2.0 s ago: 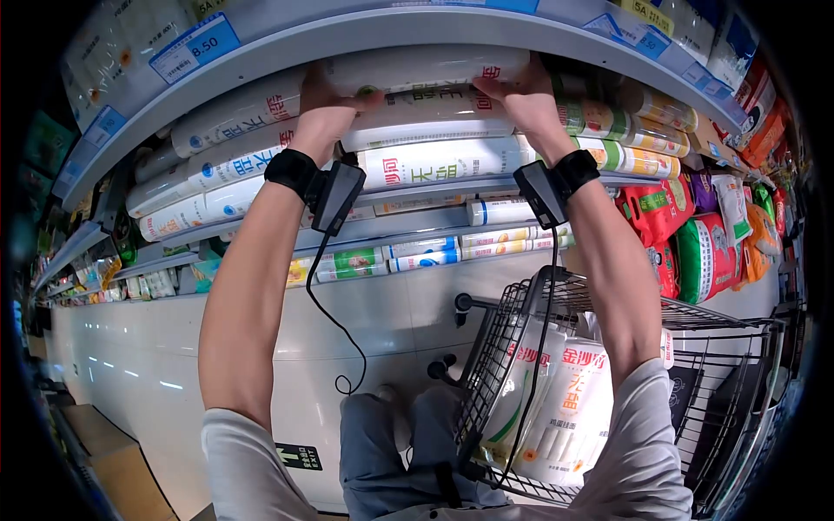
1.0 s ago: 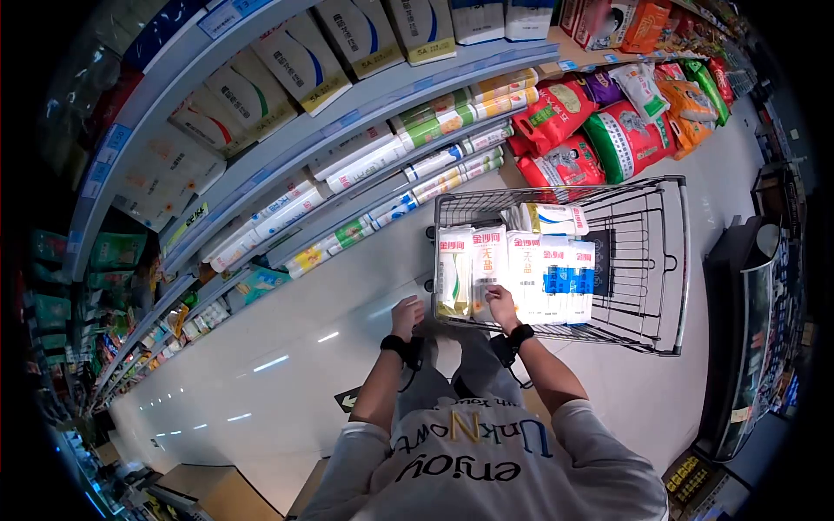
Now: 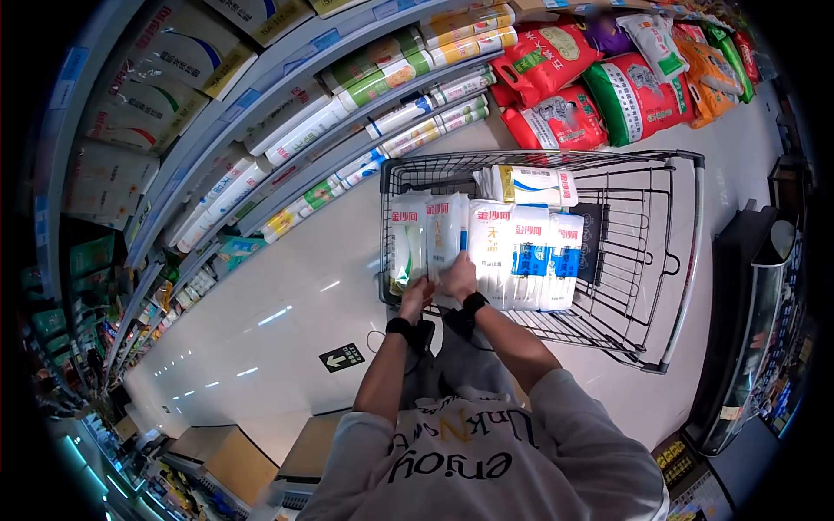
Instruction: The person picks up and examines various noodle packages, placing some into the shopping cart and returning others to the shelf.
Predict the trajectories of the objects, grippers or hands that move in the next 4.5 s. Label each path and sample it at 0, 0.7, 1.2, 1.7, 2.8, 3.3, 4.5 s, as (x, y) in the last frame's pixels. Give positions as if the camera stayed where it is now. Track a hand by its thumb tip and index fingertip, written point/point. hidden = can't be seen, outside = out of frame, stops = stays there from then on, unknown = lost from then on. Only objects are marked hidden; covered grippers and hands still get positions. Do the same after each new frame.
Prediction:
white noodle pack with orange lettering: (446, 237) (417, 225) (209, 257) (194, 269) (188, 272) (105, 244) (118, 171)
left hand: (424, 276)/(428, 274) (361, 277)/(367, 269) (182, 285)/(206, 273) (176, 293)/(194, 278) (182, 295)/(196, 286) (99, 257)/(102, 247) (122, 245)/(125, 237)
right hand: (445, 267)/(459, 258) (416, 254)/(424, 230) (200, 283)/(197, 269) (182, 305)/(176, 294) (182, 282)/(185, 268) (97, 247)/(100, 236) (164, 234)/(154, 224)

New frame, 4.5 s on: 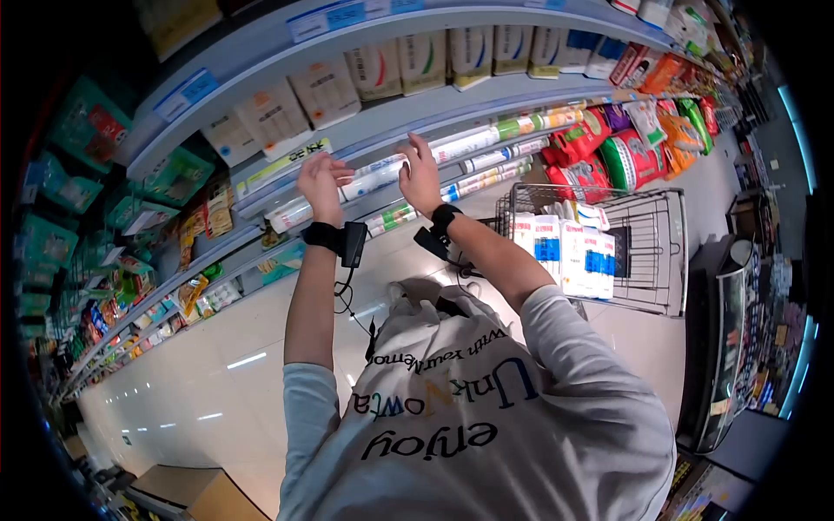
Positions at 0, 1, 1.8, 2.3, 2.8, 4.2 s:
white noodle pack with orange lettering: (571, 257) (570, 253) (570, 250) (565, 209) (513, 194) (516, 185)
left hand: (324, 155)/(325, 150) (531, 262)/(531, 263) (514, 264)/(514, 265) (515, 226)/(512, 225) (503, 174)/(510, 177) (498, 167)/(504, 168)
right hand: (410, 164)/(404, 149) (571, 274)/(580, 268) (575, 267)/(583, 268) (570, 227)/(570, 219) (540, 215)/(524, 207) (552, 212)/(533, 210)

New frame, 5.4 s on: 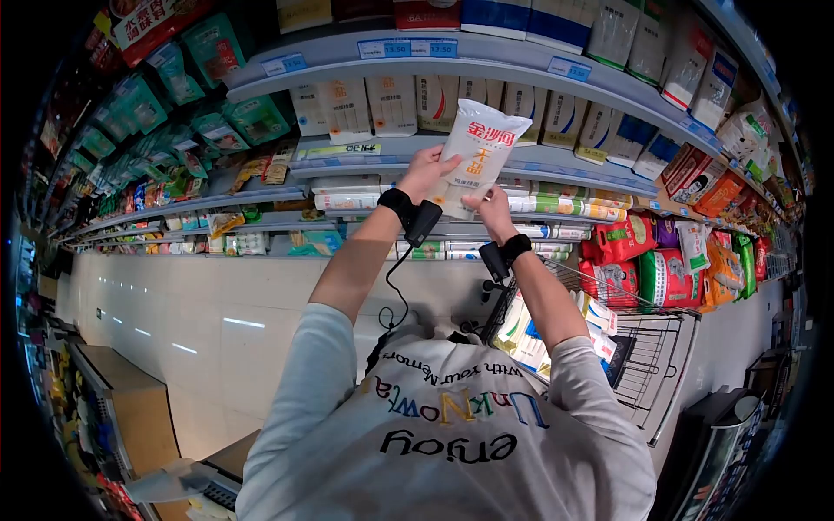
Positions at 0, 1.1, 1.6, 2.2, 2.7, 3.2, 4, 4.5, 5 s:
white noodle pack with orange lettering: (477, 159) (389, 114) (397, 107) stops
white noodle pack with blue band: (555, 309) (555, 309) (555, 309) (555, 309) (555, 309) (555, 309) (578, 303) (597, 266) (518, 224)
left hand: (460, 153)/(462, 150) (377, 130)/(377, 124) (386, 151)/(392, 148) (498, 298)/(500, 301) (515, 303)/(516, 304) (532, 312)/(530, 314) (506, 307)/(505, 308) (523, 268)/(521, 273) (488, 216)/(504, 227)
right hand: (465, 196)/(469, 183) (403, 111)/(417, 102) (423, 127)/(428, 120) (531, 349)/(531, 343) (552, 349)/(552, 345) (550, 337)/(552, 338) (539, 328)/(545, 327) (572, 282)/(578, 276) (555, 218)/(529, 213)

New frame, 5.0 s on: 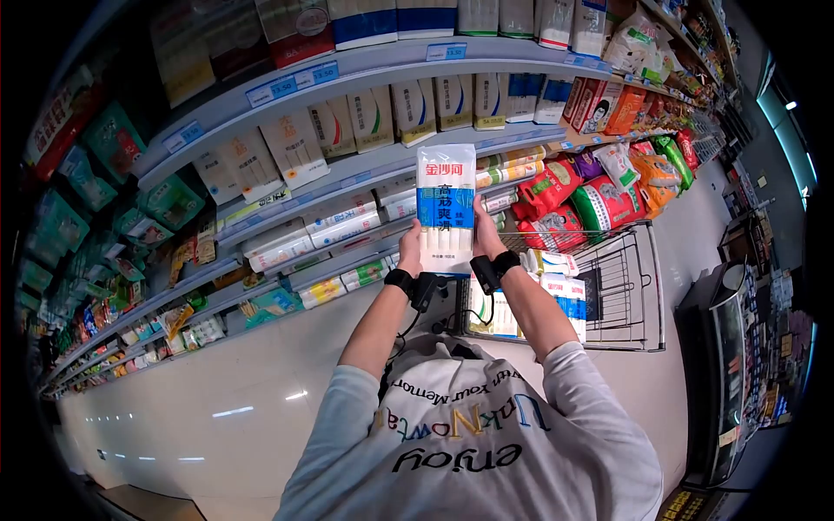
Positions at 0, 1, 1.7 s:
white noodle pack with blue band: (446, 208) (469, 197) (534, 157)
left hand: (415, 215)/(434, 219) (438, 202)/(448, 208) (528, 177)/(524, 168)
right hand: (478, 191)/(452, 196) (500, 182)/(476, 185) (547, 164)/(547, 151)

